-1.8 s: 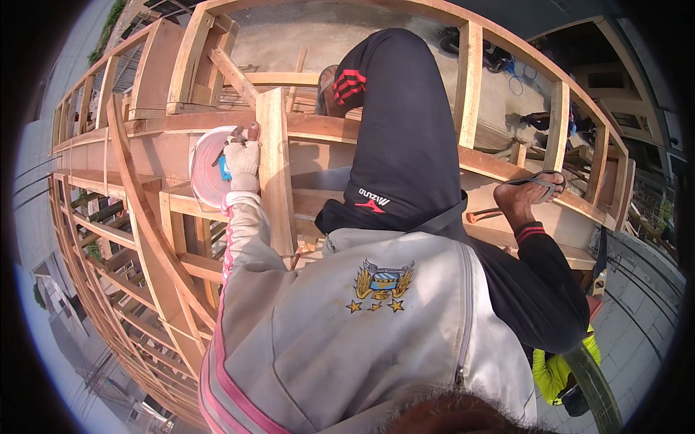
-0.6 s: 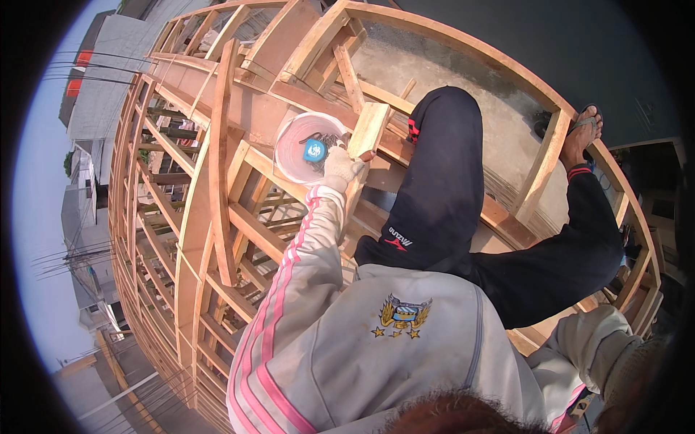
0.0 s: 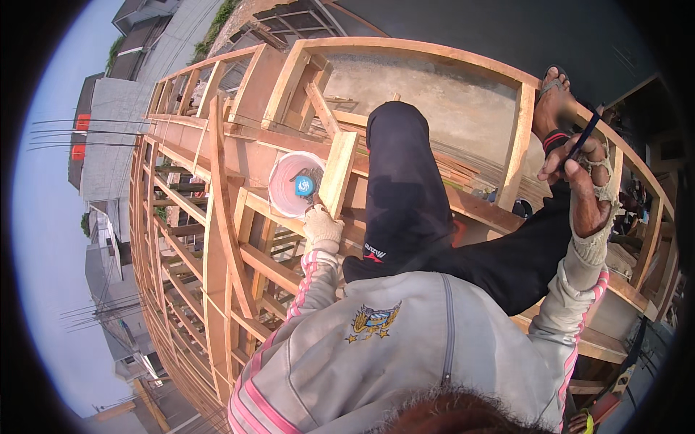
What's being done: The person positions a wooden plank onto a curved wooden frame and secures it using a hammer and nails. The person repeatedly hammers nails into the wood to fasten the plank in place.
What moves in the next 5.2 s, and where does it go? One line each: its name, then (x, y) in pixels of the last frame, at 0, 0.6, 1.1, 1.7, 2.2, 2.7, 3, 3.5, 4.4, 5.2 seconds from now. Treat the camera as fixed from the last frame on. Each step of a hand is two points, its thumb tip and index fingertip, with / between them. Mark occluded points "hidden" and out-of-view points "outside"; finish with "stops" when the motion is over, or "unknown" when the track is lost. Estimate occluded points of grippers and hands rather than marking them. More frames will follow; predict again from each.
short wooden plank: (335, 182) (245, 90) (406, 95) (385, 107) (379, 102) (382, 93) (380, 100) (395, 94) (392, 96) (387, 111)
dark blue pencil: (583, 138) (626, 119) (620, 137) (617, 142) (614, 147) (612, 144) (614, 153) (582, 130) hidden (394, 132)
left hand: (340, 219)/(319, 206) (210, 105)/(254, 57) (423, 81)/(409, 79) (386, 113)/(382, 101) (384, 109)/(377, 102) (388, 103)/(381, 97) (385, 106)/(378, 97) (386, 106)/(377, 100) (383, 89)/(378, 102) (381, 89)/(384, 100)
right hand: (573, 159)/(565, 139) (619, 139)/(605, 121) (611, 157)/(600, 143) (624, 183)/(609, 163) (607, 163)/(590, 145) (604, 154)/(587, 138) (606, 160)/(592, 138) (560, 123)/(552, 122) (466, 47)/(461, 58) (380, 130)/(391, 139)

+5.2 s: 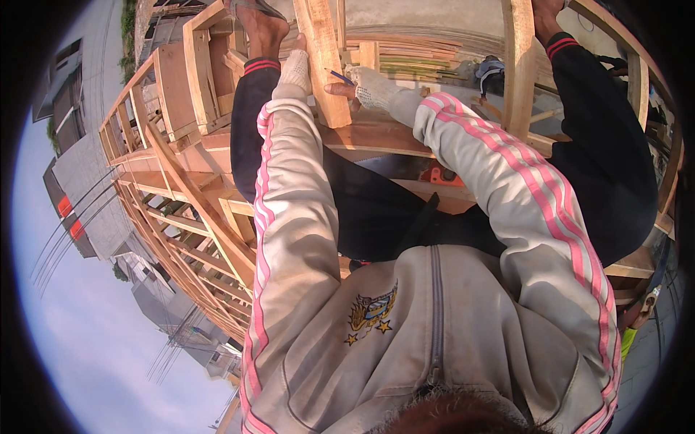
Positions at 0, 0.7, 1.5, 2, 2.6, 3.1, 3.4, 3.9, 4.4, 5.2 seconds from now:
short wooden plank: (323, 54) (318, 56) (313, 58) (312, 24) (310, 57) (310, 55) (317, 64) (327, 45) (330, 47) (325, 30)
dark blue pencil: (342, 78) (337, 78) (333, 73) (339, 75) (329, 74) (333, 71) (338, 67) (346, 52) (347, 55) (351, 66)
left hand: (302, 32)/(314, 38) (316, 31)/(305, 34) (319, 31)/(311, 32) (319, 34)/(310, 35) (307, 28)/(300, 40) (308, 26)/(302, 36) (323, 30)/(318, 41) (331, 31)/(332, 38) (333, 24)/(333, 28) (318, 18)/(320, 18)
right hand: (322, 89)/(343, 85) (317, 95)/(338, 79) (311, 98)/(333, 85) (313, 92)/(332, 77) (304, 96)/(327, 81) (308, 94)/(329, 85) (316, 87)/(332, 79) (325, 74)/(341, 69) (330, 75)/(344, 73) (329, 87)/(346, 79)

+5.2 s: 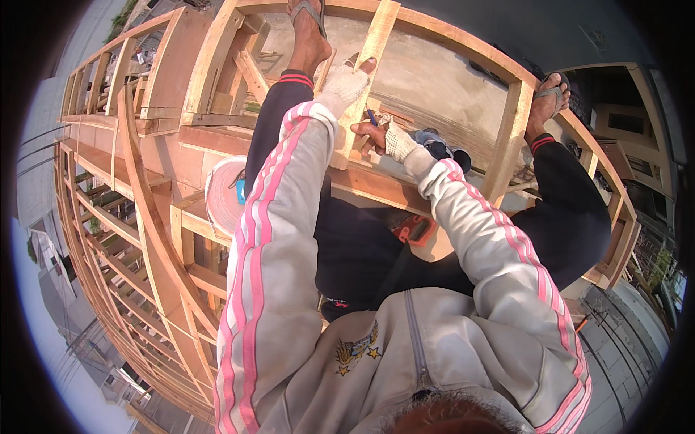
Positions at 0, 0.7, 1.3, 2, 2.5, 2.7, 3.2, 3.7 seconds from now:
short wooden plank: (367, 76) (358, 81) (354, 74) (355, 82) (354, 76) (363, 73) (360, 75) (390, 68)
dark blue pencil: (372, 117) (415, 51) (388, 38) (403, 42) (376, 40) (394, 41) (394, 38) (478, 81)
left hand: (374, 63)/(363, 63) (372, 65)/(353, 72) (361, 69)/(336, 70) (364, 69)/(338, 83) (365, 69)/(343, 80) (372, 65)/(353, 83) (370, 67)/(351, 77) (404, 76)/(387, 54)
right hand: (352, 128)/(358, 127) (417, 55)/(416, 53) (391, 47)/(387, 40) (403, 51)/(402, 44) (377, 44)/(375, 38) (393, 49)/(391, 47) (396, 46)/(394, 43) (471, 89)/(470, 80)

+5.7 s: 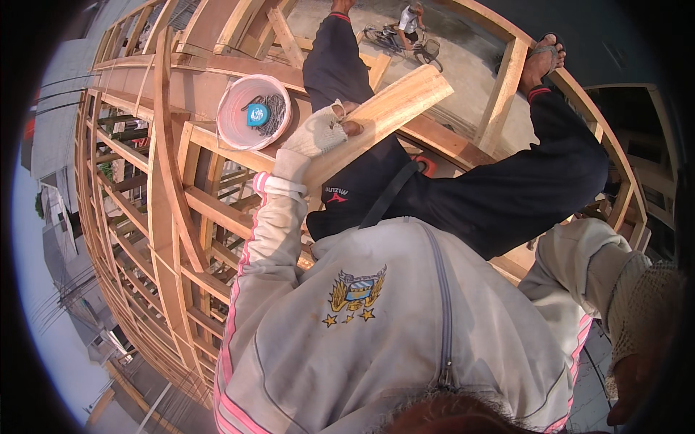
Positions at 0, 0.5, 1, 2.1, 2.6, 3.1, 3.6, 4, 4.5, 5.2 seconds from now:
short wooden plank: (375, 122) (392, 47) (433, 62) (404, 74) (382, 58) (308, 56) (302, 85) (268, 118) (268, 113) (281, 96)
pink plastic bucket of nails: (254, 113) (254, 113) (252, 112) (207, 96) stops
hand saw with orange handle: (424, 166) (424, 166) (424, 166) (424, 166) (424, 166) (424, 166) (406, 177) (396, 183) (396, 178) (399, 162)
left hand: (357, 130)/(362, 115) (379, 44)/(374, 30) (299, 121)/(281, 114) (228, 109)/(222, 104) (262, 86)/(252, 82) (264, 46)/(279, 44) (283, 79)/(278, 90) (242, 113)/(251, 116) (250, 105)/(260, 109) (254, 93)/(266, 96)

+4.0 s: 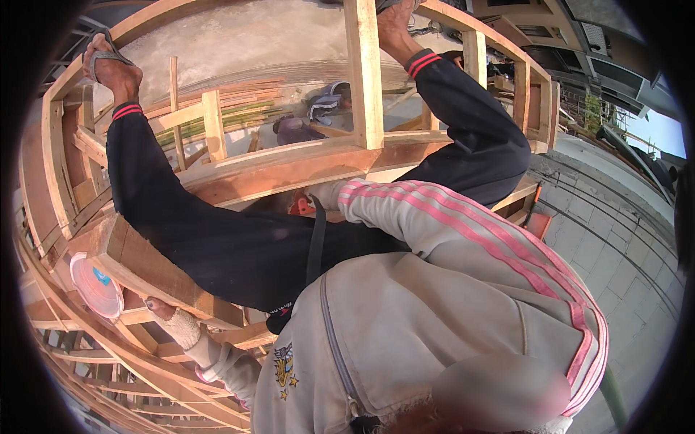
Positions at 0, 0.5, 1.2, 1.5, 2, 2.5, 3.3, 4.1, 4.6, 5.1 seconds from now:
short wooden plank: (163, 277) (161, 281) (156, 261) (164, 268) (163, 279) (165, 285) (174, 340) (125, 335) (147, 278) (144, 249)
hand saw with orange handle: (300, 205) (298, 204) (290, 193) (301, 203) (353, 229) (393, 295) (500, 305) (504, 69) (338, 69) (204, 170)
left hand: (146, 303)/(150, 286) (147, 300)/(150, 277) (140, 295)/(144, 268) (150, 279)/(143, 259) (204, 283)/(156, 282) (201, 295)/(162, 301) (209, 350)/(171, 350) (169, 358)/(140, 357) (175, 304)/(148, 305) (165, 277)/(142, 275)
right hand: (311, 199)/(311, 199) (317, 212)/(320, 202) (306, 205)/(303, 198) (322, 217)/(314, 205) (380, 263)/(378, 219) (422, 287)/(422, 264) (566, 208)/(569, 177) (533, 134)/(538, 92) (445, 137)/(443, 90) (287, 193)/(274, 162)

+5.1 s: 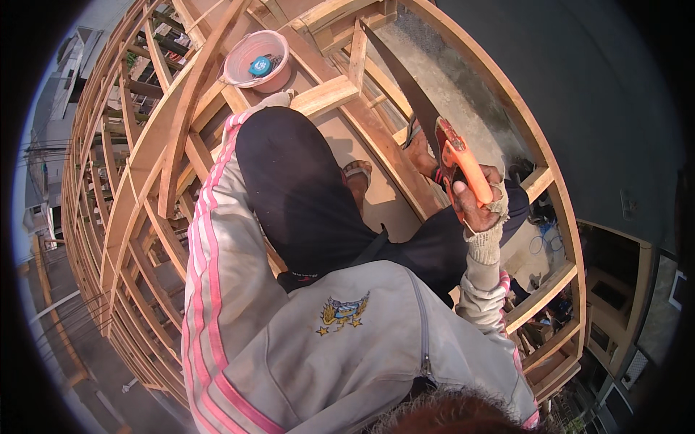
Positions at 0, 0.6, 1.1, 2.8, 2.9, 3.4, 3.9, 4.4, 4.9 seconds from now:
short wooden plank: (315, 101) (300, 100) (282, 107) (275, 104) (274, 106) (272, 104) stops
hand saw with orange handle: (438, 130) (373, 120) (369, 114) (354, 104) (353, 108) (359, 122) (359, 134) (358, 133) (354, 123)
left hand: (296, 124)/(287, 102) (294, 118)/(291, 93) (332, 92)/(323, 72) (330, 77)/(320, 79) (328, 81)/(321, 79) (327, 76)/(321, 77) (330, 74)/(322, 76) stops
right hand: (455, 184)/(464, 170) (382, 162)/(386, 153) (377, 163)/(390, 132) (361, 158)/(370, 125) (362, 158)/(368, 126) (365, 181)/(374, 150) (365, 191)/(375, 160) (364, 195)/(377, 159) (363, 184)/(372, 153)

